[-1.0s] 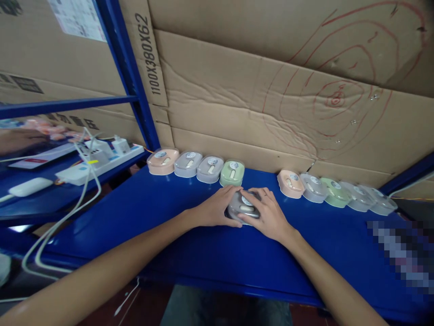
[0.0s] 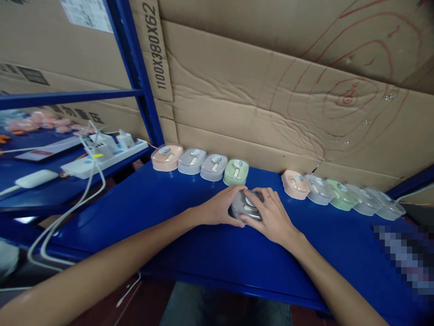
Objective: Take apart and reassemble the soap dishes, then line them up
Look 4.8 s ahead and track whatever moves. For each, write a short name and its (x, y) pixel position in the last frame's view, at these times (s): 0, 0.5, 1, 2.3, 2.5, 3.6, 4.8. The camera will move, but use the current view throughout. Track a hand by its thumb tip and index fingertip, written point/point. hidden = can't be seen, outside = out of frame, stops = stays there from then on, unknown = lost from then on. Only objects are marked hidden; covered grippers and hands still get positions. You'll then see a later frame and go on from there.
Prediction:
grey soap dish with clear lid: (246, 206) (247, 207) (251, 208) (275, 192) (274, 191) (273, 179) (275, 179)
left hand: (247, 229)/(251, 190) (245, 228)/(250, 190) (244, 226)/(248, 186) (243, 221)/(249, 193) (243, 220)/(249, 194) (245, 216)/(249, 192) (240, 202)/(244, 180)
right hand: (242, 215)/(243, 193) (243, 218)/(245, 192) (255, 226)/(253, 196) (277, 207)/(280, 187) (280, 203)/(276, 187) (264, 197)/(271, 178) (262, 199)/(267, 178)

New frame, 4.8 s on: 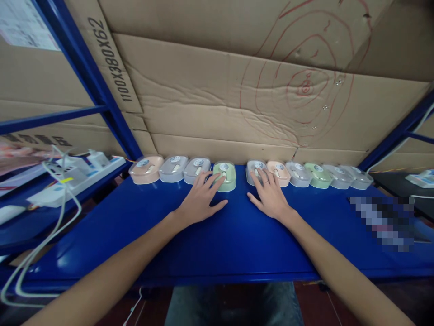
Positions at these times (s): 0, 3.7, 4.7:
green slotted soap dish shell: (224, 178) (241, 197) (235, 199)
clear lid of green dish: (224, 172) (243, 192) (253, 182)
right hand: (249, 193)/(250, 173) (244, 208)/(243, 185) (253, 192)/(251, 176)

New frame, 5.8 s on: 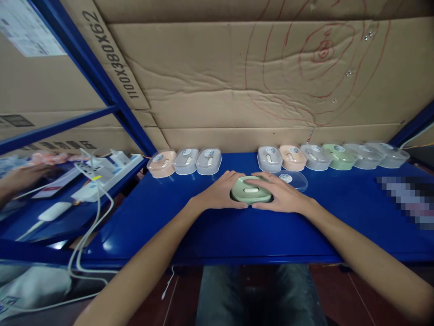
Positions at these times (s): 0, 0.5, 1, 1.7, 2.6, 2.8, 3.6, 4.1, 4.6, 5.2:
green slotted soap dish shell: (251, 191) (251, 190) (256, 180) (264, 176) (250, 204) (250, 204) (258, 178) (253, 184) (252, 187) (250, 189)
cream base of green dish: hidden hidden (251, 194) (235, 182) (237, 180) (237, 180) (236, 186) (247, 198) (248, 200) hidden
left hand: (248, 208)/(250, 182) (247, 208)/(250, 180) (248, 208)/(247, 171) (237, 197)/(236, 177) (229, 194)/(234, 171) (229, 194)/(233, 169) (236, 199)/(240, 170) (244, 207)/(240, 161) (245, 207)/(243, 165) (246, 209)/(248, 171)
right hand: (253, 207)/(245, 182) (252, 206)/(244, 190) (259, 186)/(252, 176) (265, 185)/(260, 173) (254, 221)/(242, 192) (254, 221)/(242, 191) (257, 194)/(259, 168) (254, 199)/(252, 176) (253, 200)/(248, 179) (252, 203)/(245, 184)

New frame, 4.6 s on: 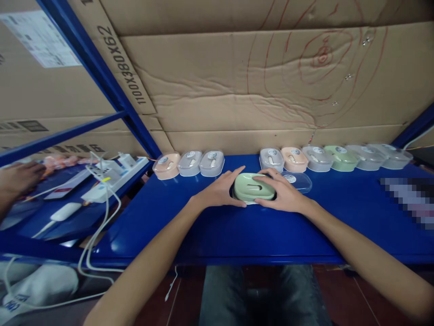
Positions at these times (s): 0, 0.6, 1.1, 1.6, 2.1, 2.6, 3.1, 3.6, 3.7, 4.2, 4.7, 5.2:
clear lid of green dish: (297, 182) (297, 182) (297, 182) (286, 181) (282, 184) (266, 177) (257, 188) stops
left hand: (248, 208)/(245, 166) (249, 210)/(250, 172) (250, 209)/(252, 178) (249, 209)/(252, 179) (245, 203)/(245, 177) (254, 209)/(251, 171) (258, 211)/(254, 172) (257, 210)/(256, 178) (257, 210)/(256, 178) (257, 209)/(255, 176) (257, 207)/(256, 176) (258, 207)/(257, 173)
right hand: (255, 201)/(251, 180) (255, 204)/(248, 185) (254, 203)/(248, 187) (269, 190)/(269, 177) (279, 196)/(271, 180) (266, 190)/(259, 169) (258, 199)/(248, 182) (256, 202)/(247, 185) (255, 202)/(247, 185) (256, 205)/(246, 184) (254, 210)/(244, 183) (253, 211)/(246, 180)

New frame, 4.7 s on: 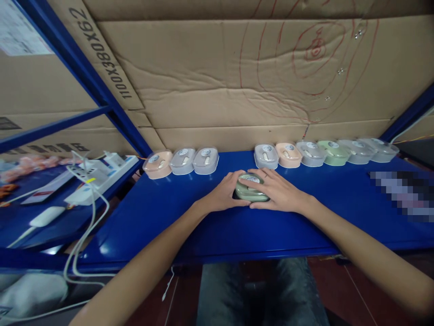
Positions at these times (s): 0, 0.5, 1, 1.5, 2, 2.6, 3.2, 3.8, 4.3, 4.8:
green slotted soap dish shell: (252, 188) (251, 191) (238, 175) (238, 172) (245, 158) stops
clear lid of green dish: (252, 184) (251, 187) (238, 170) (238, 167) (245, 154) stops
grey slotted soap dish shell: (206, 162) (206, 162) (206, 162) (206, 162) (206, 162) (206, 159) (229, 181) (224, 176) (242, 194) (251, 189)
clear lid of grey dish: (206, 157) (206, 157) (206, 157) (206, 157) (206, 157) (205, 155) (229, 176) (224, 170) (242, 190) (251, 183)
left hand: (252, 204)/(250, 172) (253, 204)/(252, 169) (244, 190)/(231, 166) (241, 185)/(231, 162) (247, 169)/(238, 147) (215, 164)/(213, 157) (237, 172)/(225, 167) (236, 180)/(226, 169) (237, 207)/(248, 192) (247, 207)/(253, 171)
right hand: (249, 207)/(239, 180) (249, 207)/(241, 177) (251, 189)/(251, 164) (254, 183)/(252, 168) (254, 183)/(251, 172) (252, 187)/(249, 177) (248, 195)/(244, 179) (248, 194)/(243, 176) (247, 210)/(242, 173) (252, 204)/(248, 172)

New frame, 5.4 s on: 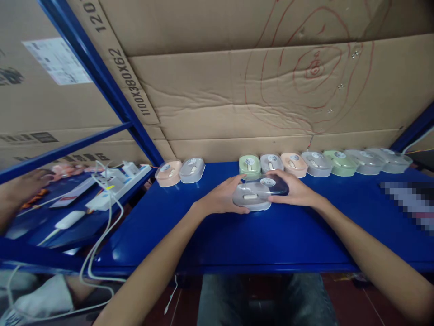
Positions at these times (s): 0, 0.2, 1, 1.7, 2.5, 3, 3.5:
grey slotted soap dish shell: (252, 197) (243, 196) (245, 195) (253, 197) (261, 181) (263, 183) (263, 201)
clear lid of grey dish: (267, 186) (282, 181) (278, 188) (290, 186) stops
cream base of grey dish: hidden hidden hidden hidden (253, 200) (234, 191) (233, 190)
left hand: (249, 213)/(250, 178) (238, 210)/(243, 190) (241, 212)/(245, 190) (246, 214)/(250, 192) (247, 214)/(245, 186) (230, 207)/(226, 188) (229, 208)/(225, 189)
right hand: (267, 199)/(264, 176) (283, 194)/(277, 171) (268, 199)/(263, 174) (256, 212)/(248, 196) (269, 186)/(262, 180) (268, 188)/(265, 181) (267, 208)/(261, 194)

